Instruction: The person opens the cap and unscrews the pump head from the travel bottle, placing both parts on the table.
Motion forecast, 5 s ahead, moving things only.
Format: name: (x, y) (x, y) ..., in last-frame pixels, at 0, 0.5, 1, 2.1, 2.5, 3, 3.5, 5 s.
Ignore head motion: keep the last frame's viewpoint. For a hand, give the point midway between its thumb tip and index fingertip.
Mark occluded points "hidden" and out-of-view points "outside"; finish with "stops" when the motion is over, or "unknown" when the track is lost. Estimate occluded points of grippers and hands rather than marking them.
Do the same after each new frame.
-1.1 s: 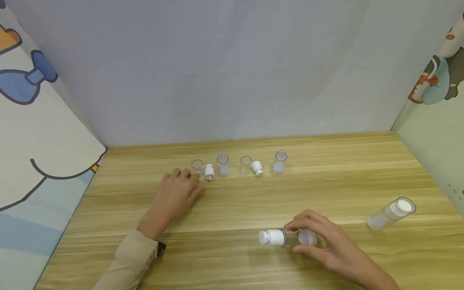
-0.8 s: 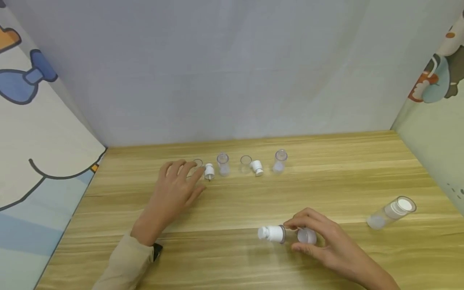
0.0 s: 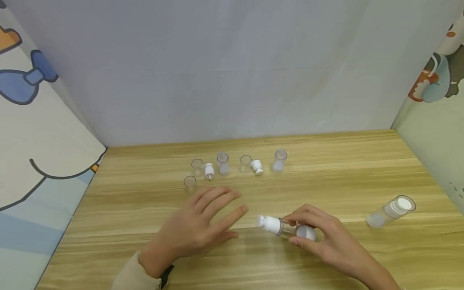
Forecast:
clear travel bottle body: (297, 231) (291, 237) (291, 236) (278, 224) (284, 221) (284, 222) (285, 224) (279, 229)
white pump head: (270, 224) (264, 234) (264, 237) (250, 226) (255, 219) (258, 220) (258, 223) (253, 226)
left hand: (240, 217) (261, 232) (264, 234) (253, 221) (259, 223) (255, 222) (254, 220) (252, 238)
right hand: (279, 227) (275, 235) (274, 235) (263, 223) (269, 218) (267, 220) (269, 221) (262, 228)

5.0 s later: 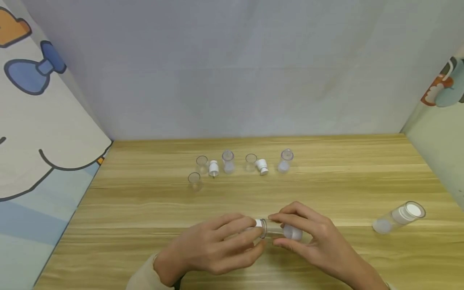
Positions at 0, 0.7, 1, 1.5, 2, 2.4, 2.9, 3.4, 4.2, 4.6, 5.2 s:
white pump head: (257, 226) (255, 230) (252, 231) (250, 232) (256, 230) (253, 231) (248, 231) (240, 217) (231, 197) (228, 193) (223, 187)
left hand: (256, 238) (250, 232) (250, 231) (252, 226) (250, 234) (245, 230) (243, 228) (235, 215) (232, 195) (228, 191) (223, 186)

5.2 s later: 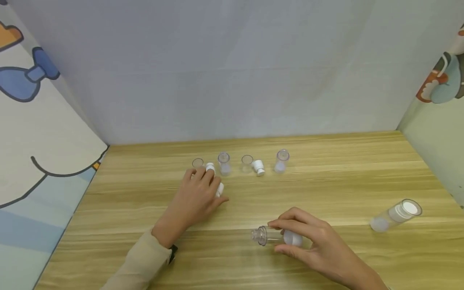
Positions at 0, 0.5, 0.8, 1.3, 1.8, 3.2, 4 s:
clear travel bottle body: (279, 237) (280, 237) (279, 238) (279, 237) (278, 235) (249, 194) (233, 179)
white pump head: (220, 189) (219, 185) (216, 185) (215, 184) hidden (210, 184) (208, 184)
left hand: (219, 188) (219, 184) (215, 184) (214, 184) (215, 182) (207, 186) (207, 191)
right hand: (266, 233) (267, 234) (267, 235) (266, 235) (266, 231) (243, 192) (230, 176)

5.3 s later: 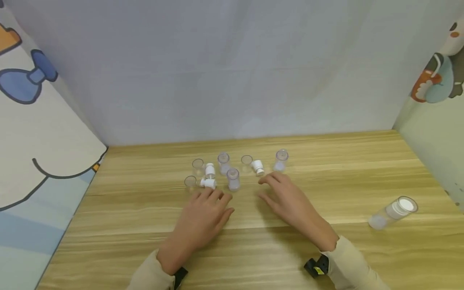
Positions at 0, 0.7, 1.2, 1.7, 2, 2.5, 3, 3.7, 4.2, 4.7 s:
left hand: (229, 202) (252, 199) (268, 197) (280, 199) (288, 201) (309, 203) (329, 203) (352, 202) (360, 204) (371, 208)
right hand: (255, 186) (288, 191) (315, 191) (339, 191) (357, 191) (379, 190) (388, 191) (390, 194) stops

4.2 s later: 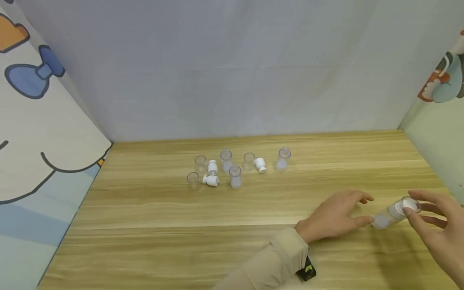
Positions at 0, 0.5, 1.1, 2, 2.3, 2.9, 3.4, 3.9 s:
clear travel bottle body: (383, 219) (383, 218) (375, 213) (347, 197) (336, 195) (311, 199) (283, 206) (268, 211)
white pump head: (402, 208) (402, 209) (396, 204) (376, 191) (365, 191) (342, 194) (312, 203) (296, 207)
clear plastic cap: (407, 206) (407, 207) (401, 202) (380, 190) (369, 190) (345, 194) (316, 202) (300, 207)
left hand: (362, 204) (374, 208) (371, 205) (348, 192) (338, 192) (316, 197) (290, 203) (275, 208)
right hand: (394, 196) (394, 197) (392, 193) (379, 186) (370, 188) (347, 190) (316, 199) (294, 206)

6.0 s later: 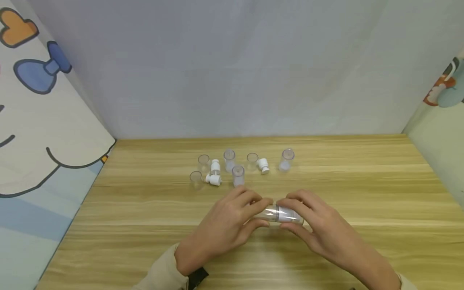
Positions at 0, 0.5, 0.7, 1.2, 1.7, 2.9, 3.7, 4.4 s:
clear travel bottle body: (264, 213) (237, 206) (233, 207) (233, 213) (235, 222) (235, 223) (233, 222) (241, 219)
white pump head: (289, 214) (264, 205) (260, 206) (261, 212) (262, 224) (262, 224) (260, 222) (267, 219)
clear plastic cap: (292, 215) (313, 205) (314, 203) (314, 187) (312, 172) (312, 171) (311, 170) (316, 167)
left hand: (267, 210) (244, 202) (242, 205) (243, 211) (243, 219) (243, 219) (242, 218) (248, 215)
right hand: (274, 211) (297, 205) (297, 202) (299, 186) (298, 172) (300, 171) (299, 170) (286, 182)

